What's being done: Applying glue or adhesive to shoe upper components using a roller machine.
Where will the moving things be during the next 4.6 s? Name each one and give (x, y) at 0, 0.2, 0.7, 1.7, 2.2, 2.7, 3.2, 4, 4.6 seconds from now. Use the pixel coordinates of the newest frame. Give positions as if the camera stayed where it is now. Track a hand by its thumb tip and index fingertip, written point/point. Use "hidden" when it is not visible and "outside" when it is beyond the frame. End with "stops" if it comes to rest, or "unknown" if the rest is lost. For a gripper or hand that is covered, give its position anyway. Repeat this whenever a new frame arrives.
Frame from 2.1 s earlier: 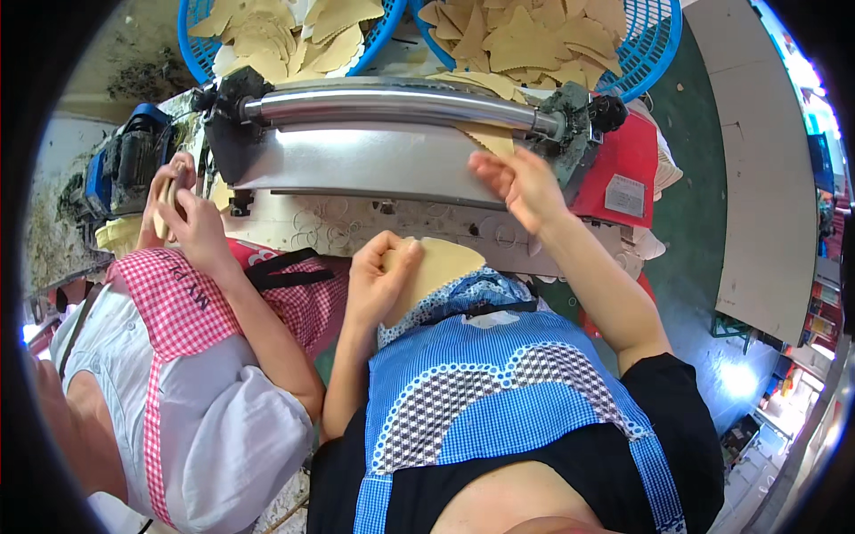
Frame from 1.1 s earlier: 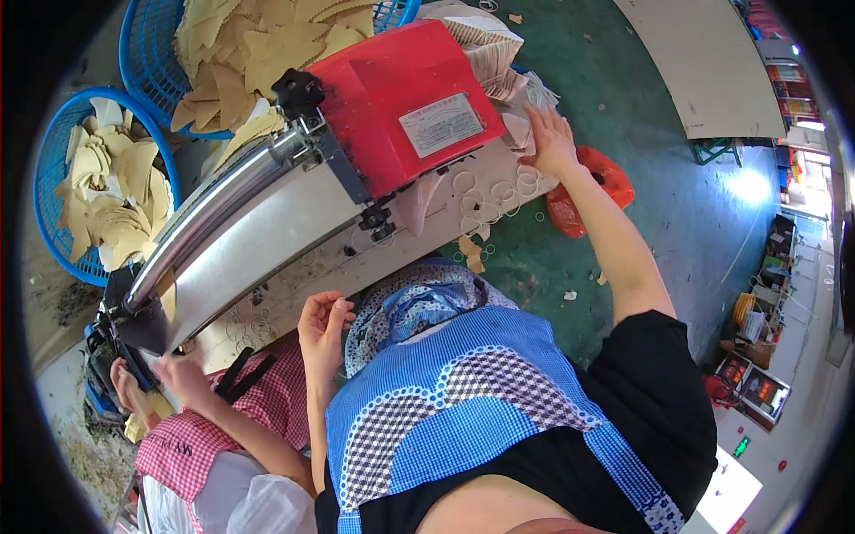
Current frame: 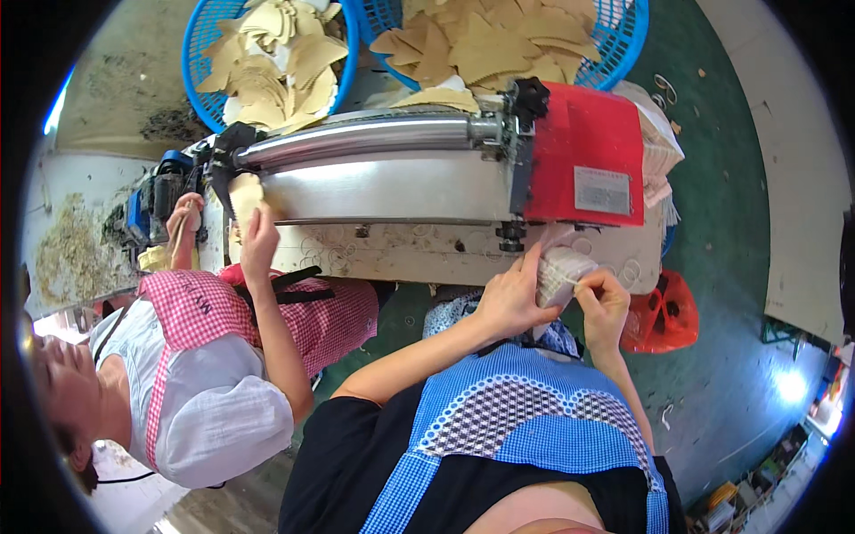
stack of tan shoe pieces: (562, 276) (558, 283) (569, 312) (465, 261) stops
small bunch of tan shoe pieces: (438, 100) (438, 100) (438, 100) (438, 100) (438, 100) (438, 100) (442, 106) (439, 103) (420, 16)
left hand: (556, 310)/(535, 245) (548, 316)/(539, 255) (536, 346)/(563, 293) (471, 274)/(470, 239) (449, 281)/(434, 262) (430, 283)/(418, 269) stops
right hand: (581, 286)/(581, 288) (580, 304)/(579, 309) (598, 290)/(600, 302) (516, 55)/(518, 65) (474, 61)/(475, 58) (481, 78)/(475, 82) (446, 108)/(467, 104) (466, 110)/(450, 102) (435, 2)/outside

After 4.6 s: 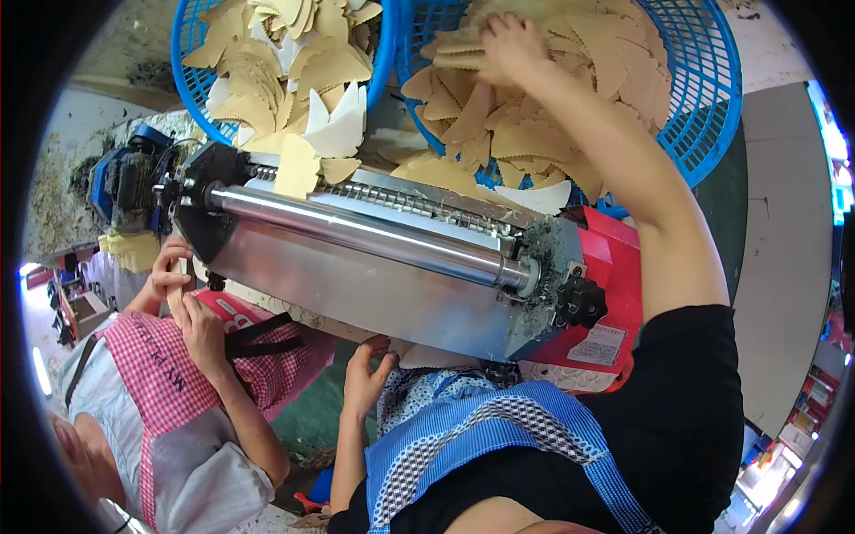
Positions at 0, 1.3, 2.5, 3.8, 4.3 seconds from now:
small bunch of tan and white shoe pieces: (534, 198) (528, 191) (455, 35) hidden hidden
small white scrap: hidden hidden (509, 105) (521, 123) (522, 123)
left hand: (390, 356)/(383, 342) (388, 370)/(383, 357) (374, 376)/(367, 363) (496, 114)/(487, 107) (507, 119)/(498, 112)
right hand: (489, 40)/(478, 19) (552, 189)/(522, 176) (516, 44)/(489, 29) (545, 149)/(540, 139) (544, 150)/(538, 138)

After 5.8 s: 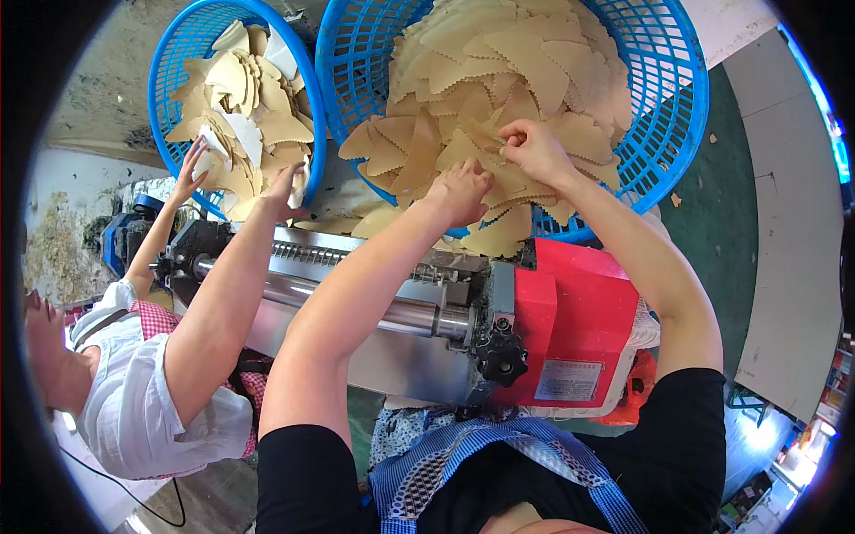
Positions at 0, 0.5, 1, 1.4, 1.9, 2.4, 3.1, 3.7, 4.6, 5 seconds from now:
stack of tan shoe pieces: (407, 402) (407, 402) (407, 402) (428, 377) (435, 369) (424, 399) (374, 422) (339, 426) (396, 428) (381, 423)
left hand: (480, 208)/(483, 186) (482, 203)/(484, 181) (403, 303)/(403, 279) (402, 387)/(395, 369) (412, 381)/(403, 352) (402, 427)/(390, 410) (351, 440)/(353, 403) (349, 464)/(342, 425) (361, 449)/(366, 408) (355, 428)/(363, 411)
right hand: (505, 148)/(506, 135) (550, 127)/(546, 131) (713, 356)/(706, 353) (514, 411)/(515, 394) (452, 392)/(465, 378) (445, 394)/(454, 383) (396, 450)/(396, 429) (351, 470)/(356, 423) (423, 423)/(425, 412) (411, 404)/(420, 402)

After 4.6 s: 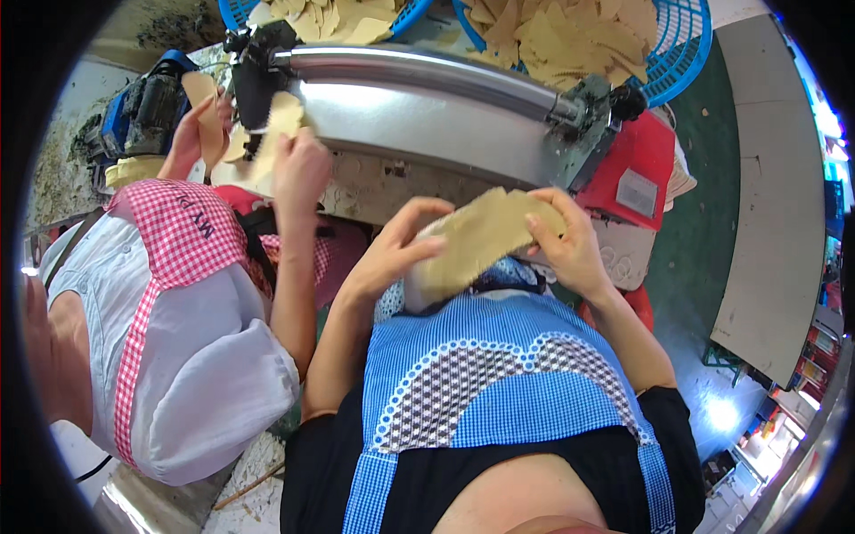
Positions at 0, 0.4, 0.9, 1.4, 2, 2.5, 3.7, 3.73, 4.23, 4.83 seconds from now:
stack of tan shoe pieces: (481, 243) (461, 238) (443, 236) (457, 249) (458, 252) (453, 259) (452, 248) (452, 257) (453, 260) (446, 274)
left hand: (453, 255)/(452, 216) (444, 231)/(444, 223) (418, 221)/(426, 219) (422, 227)/(425, 238) (426, 231)/(420, 246) (434, 240)/(428, 244) (434, 228)/(429, 244) (433, 228)/(428, 243) (434, 236)/(434, 230) (437, 259)/(431, 245)
right hand: (527, 216)/(523, 211) (519, 189)/(521, 197) (488, 174)/(483, 176) (531, 143)/(514, 143) (534, 151)/(521, 151) (539, 153)/(527, 152) (485, 210)/(484, 206) (486, 214)/(487, 212) (485, 204)/(487, 212) (528, 177)/(505, 186)

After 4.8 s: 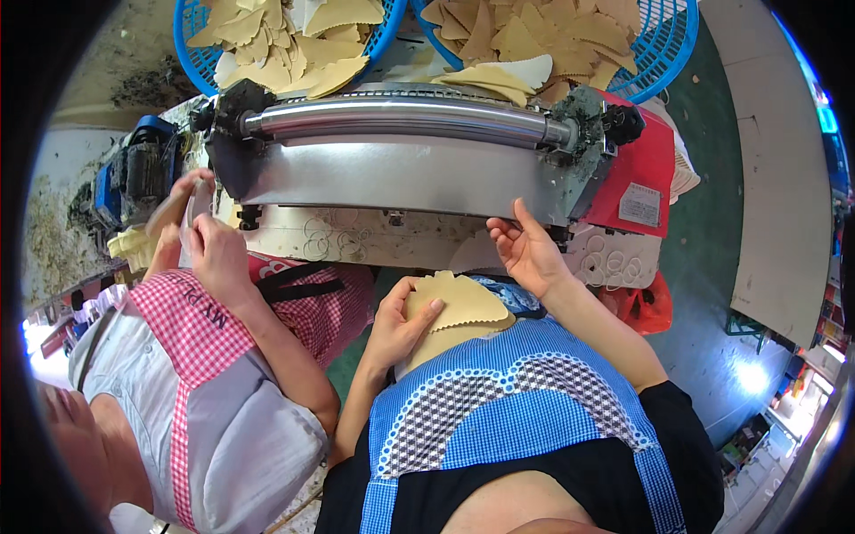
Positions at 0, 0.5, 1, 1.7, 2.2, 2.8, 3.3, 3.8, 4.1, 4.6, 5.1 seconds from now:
stack of tan shoe pieces: (452, 315) (443, 312) (442, 307) (451, 305) (482, 268) (469, 296) (443, 289) (435, 286) (447, 289) (451, 293) (452, 297)
tan scalloped shoe piece: hidden hidden hidden hidden hidden (466, 263) (500, 155) hidden hidden hidden hidden
left hand: (441, 302)/(434, 287) (427, 297)/(420, 279) (426, 295)/(422, 290) (433, 286)/(430, 278) (467, 243)/(461, 228) (462, 301)/(453, 268) (425, 286)/(418, 269) (420, 264)/(412, 247) (435, 267)/(427, 259) (443, 260)/(428, 274) (434, 273)/(427, 283)
right hand: (522, 202)/(499, 213) (499, 269)/(490, 275) (484, 201)/(493, 168) (608, 268)/(610, 252) (655, 268)/(649, 268) (509, 259)/(517, 273) (505, 175)/(489, 184) (499, 192)/(488, 190) (476, 243)/(483, 242) (482, 250)/(489, 242) (483, 255)/(495, 247)

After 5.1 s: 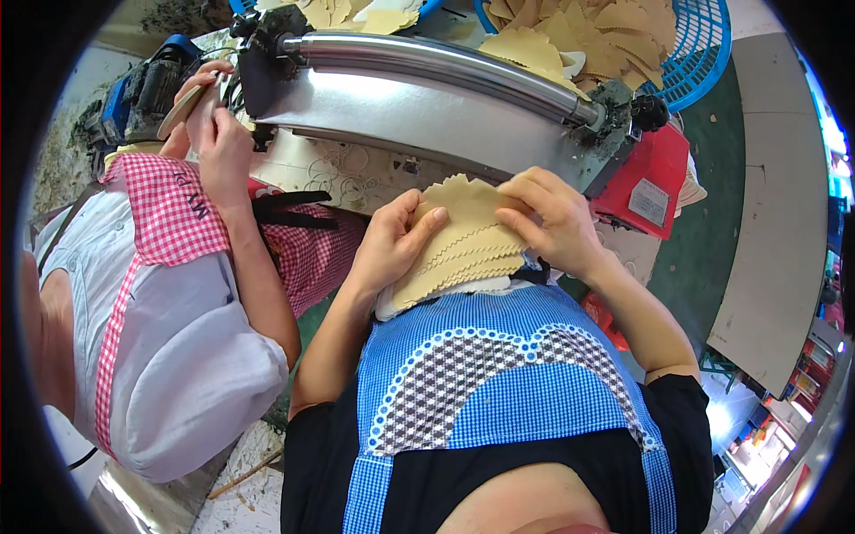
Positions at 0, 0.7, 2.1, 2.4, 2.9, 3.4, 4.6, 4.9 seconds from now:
stack of tan shoe pieces: (461, 243) (473, 270) (456, 246) (451, 246) (449, 257) (459, 253) (453, 266) (448, 266)
tan scalloped shoe piece: (468, 207) (443, 203) hidden hidden hidden hidden hidden hidden
tan scalloped shoe piece: hidden hidden hidden hidden (455, 228) (505, 162) hidden hidden
left hand: (444, 217)/(433, 228) (471, 237)/(469, 201) (434, 231)/(428, 241) (425, 235)/(418, 244) (431, 231)/(433, 245) (442, 246)/(433, 232) (448, 235)/(442, 219) (444, 240)/(433, 212)
right hand: (505, 199)/(517, 196) (499, 195)/(507, 205) (489, 73)/(501, 64) (483, 59)/(495, 59) (490, 212)/(494, 209) (546, 185)/(531, 196) (492, 184)/(498, 204) (494, 191)/(494, 223)

